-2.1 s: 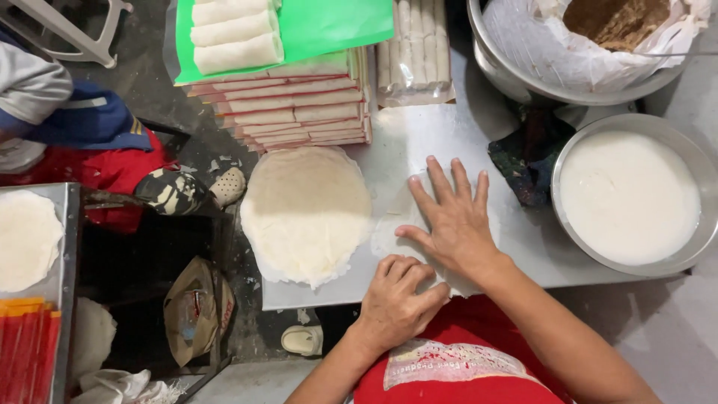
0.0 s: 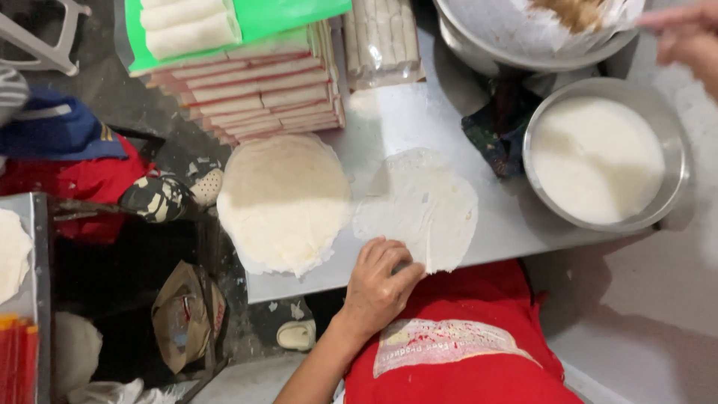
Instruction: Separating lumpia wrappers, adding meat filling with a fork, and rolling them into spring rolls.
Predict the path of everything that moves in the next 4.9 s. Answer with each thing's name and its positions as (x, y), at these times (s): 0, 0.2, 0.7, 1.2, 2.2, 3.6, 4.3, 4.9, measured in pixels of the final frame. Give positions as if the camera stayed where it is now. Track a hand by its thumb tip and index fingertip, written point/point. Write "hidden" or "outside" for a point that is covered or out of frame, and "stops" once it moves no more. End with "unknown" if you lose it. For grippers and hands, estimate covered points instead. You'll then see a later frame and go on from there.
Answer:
metal fork: (619, 25) (493, 181) (467, 239) (448, 242) outside (616, 15) stops
thin lumpia wrapper: (417, 211) (416, 209) (415, 212) (415, 209) (411, 215) (416, 189) (418, 187) (403, 181)
portion of brown meat filling: (578, 13) (454, 165) (421, 239) (423, 242) (414, 245) hidden hidden hidden
left hand: (419, 262)/(417, 269) (414, 257)/(417, 266) (418, 266)/(411, 269) (418, 267)/(414, 268) (420, 274)/(409, 276) (412, 226)/(411, 228) (411, 212)/(434, 207) (385, 217)/(396, 215)
right hand: (662, 49)/(642, 25) (546, 198)/(534, 210) (521, 251)/(491, 234) (499, 245)/(470, 236) outside (427, 233)/(425, 230) (456, 209)/(449, 208) (425, 215)/(403, 218)

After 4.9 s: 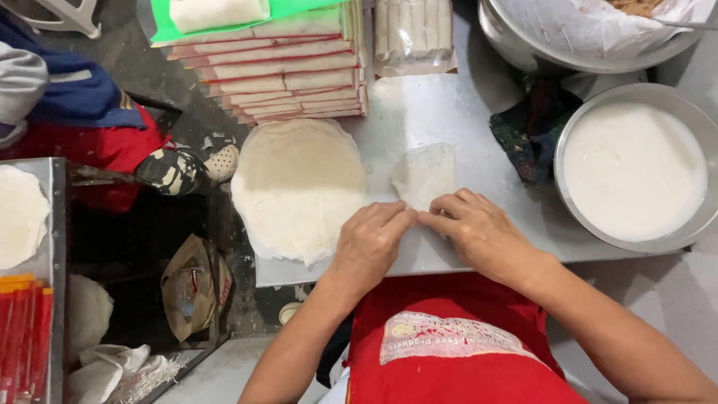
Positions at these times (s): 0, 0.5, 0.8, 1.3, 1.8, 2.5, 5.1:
thin lumpia wrapper: (426, 183) (431, 186) (431, 181) (430, 177) (430, 173) (430, 158) hidden
left hand: (404, 218)/(416, 217) (427, 218)/(424, 218) (426, 203)/(420, 205) (415, 190)/(412, 194) (407, 182)/(410, 183) (409, 167)/(412, 162) outside
right hand: (446, 220)/(423, 220) (439, 220)/(438, 220) (439, 212)/(441, 209) (444, 190)/(441, 194) (445, 179)/(443, 179) (451, 159)/(442, 158) outside/(453, 20)

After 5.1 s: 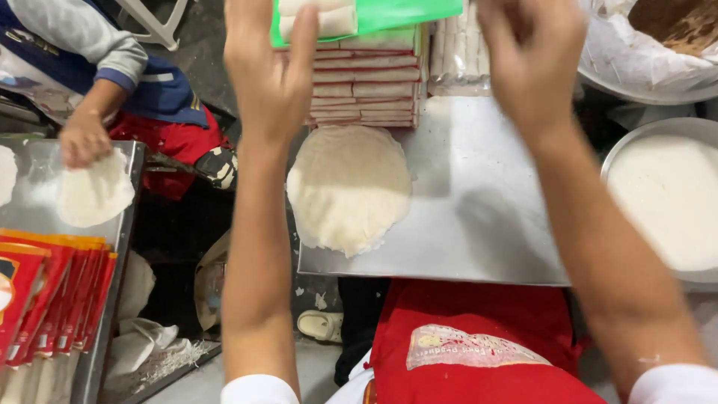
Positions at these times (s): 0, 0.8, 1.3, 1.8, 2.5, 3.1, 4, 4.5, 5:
thin lumpia wrapper: (349, 189) (376, 207) (450, 179) (476, 187) (448, 177) (480, 206) (481, 222) stops
thin lumpia wrapper: hidden (366, 236) (374, 212) (368, 185) (351, 175) stops
left hand: (303, 9)/outside (350, 195)/(347, 197) (384, 143)/(378, 134) (354, 160)/(352, 156) (378, 186)/(380, 177) (484, 262)/(463, 246) (465, 259)/(460, 262) (470, 266)/(461, 268) (470, 271)/(463, 270)
right hand: outside/(511, 45) (411, 183)/(398, 174) (486, 150)/(491, 148) (530, 148)/(523, 126) (494, 202)/(496, 154) (605, 227)/(616, 205) (429, 218)/(442, 166) (678, 87)/(695, 69) outside

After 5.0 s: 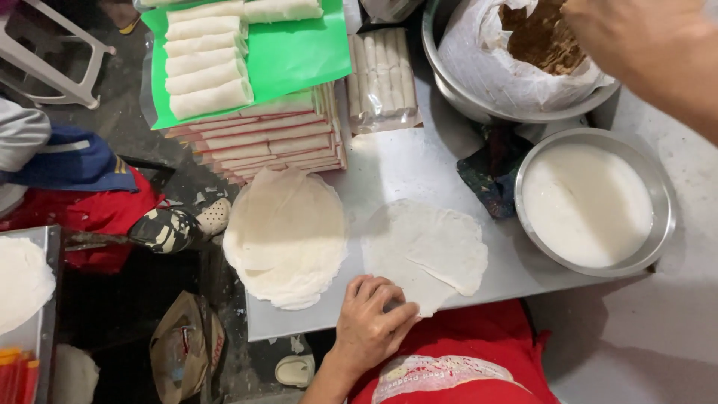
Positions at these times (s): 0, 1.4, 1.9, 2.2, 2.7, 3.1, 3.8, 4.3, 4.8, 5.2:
metal fork: hidden (448, 279) (457, 276) (449, 279) (457, 275) (435, 251) hidden hidden hidden hidden
thin lumpia wrapper: (425, 254) (423, 252) (424, 259) (423, 260) (425, 258) (424, 257) (430, 257) (422, 231) (428, 238) (429, 240)
left hand: (418, 309)/(411, 310) (404, 278)/(401, 281) (407, 306)/(404, 309) (406, 303)/(407, 312) (407, 307)/(409, 309) (409, 308)/(410, 308) (417, 310)/(416, 310) (409, 241)/(411, 237) (419, 272)/(416, 271) (426, 270)/(424, 265)
right hand: (614, 29)/(612, 27) (499, 283)/(462, 270) (517, 279)/(486, 271) (506, 292)/(477, 272) (510, 281)/(484, 269) (487, 263)/(458, 248) (601, 89)/(572, 71) (427, 270)/(425, 260) (429, 272)/(424, 269) (432, 267)/(431, 271)

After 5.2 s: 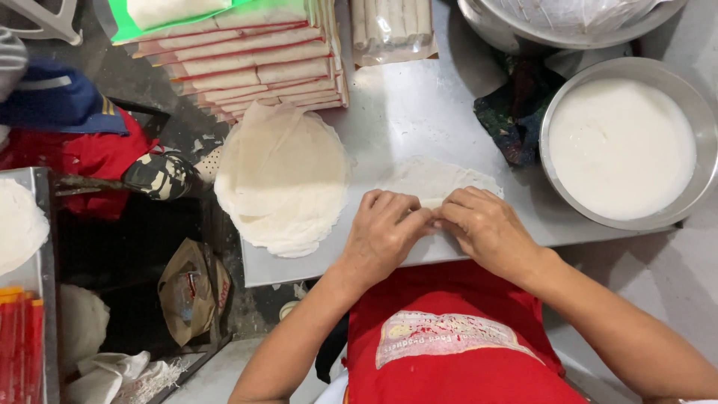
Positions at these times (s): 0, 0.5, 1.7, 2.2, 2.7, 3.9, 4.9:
thin lumpia wrapper: (438, 189) (439, 189) (421, 183) (425, 185) (425, 181) (427, 174) (432, 157)
left hand: (433, 221)/(430, 215) (430, 213)/(440, 208) (407, 216)/(416, 211) (412, 204)/(415, 205) (415, 199)/(415, 194) (405, 176)/(411, 177) (419, 154)/(423, 137)
right hand: (440, 218)/(438, 222) (461, 213)/(459, 206) (424, 217)/(417, 212) (427, 211)/(422, 207) (428, 203)/(428, 197) (439, 179)/(435, 173) (436, 174)/(430, 143)

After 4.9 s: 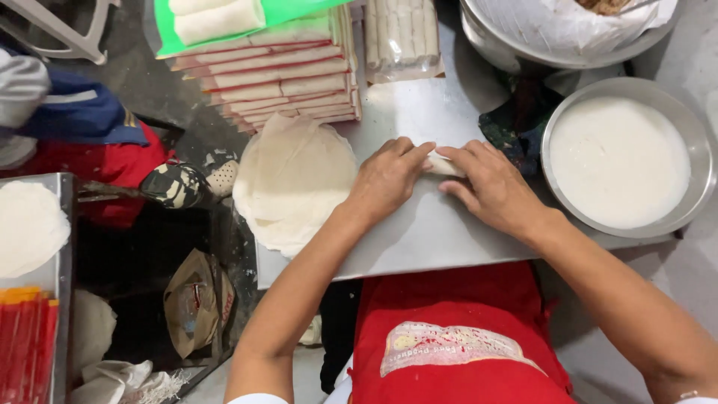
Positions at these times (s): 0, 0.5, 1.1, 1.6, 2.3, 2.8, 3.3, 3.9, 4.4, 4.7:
thin lumpia wrapper: (441, 165) (435, 144) outside outside outside outside hidden hidden hidden hidden
thin lumpia wrapper: (294, 183) (294, 183) (294, 183) (294, 183) (294, 183) (294, 183) (302, 194) (459, 215) (437, 199) (431, 207)
left hand: (428, 163)/(432, 148) (422, 154)/(427, 130) outside outside outside (270, 147)/(266, 131) (306, 196)/(312, 194) (397, 189)/(412, 180) (462, 268)/(438, 249) (442, 259)/(442, 257)
right hand: (444, 182)/(439, 153) (449, 148)/(441, 134) outside outside outside (368, 147)/(351, 136) (334, 197)/(321, 166) (538, 187)/(504, 171) (562, 198)/(566, 184) (466, 200)/(469, 166)

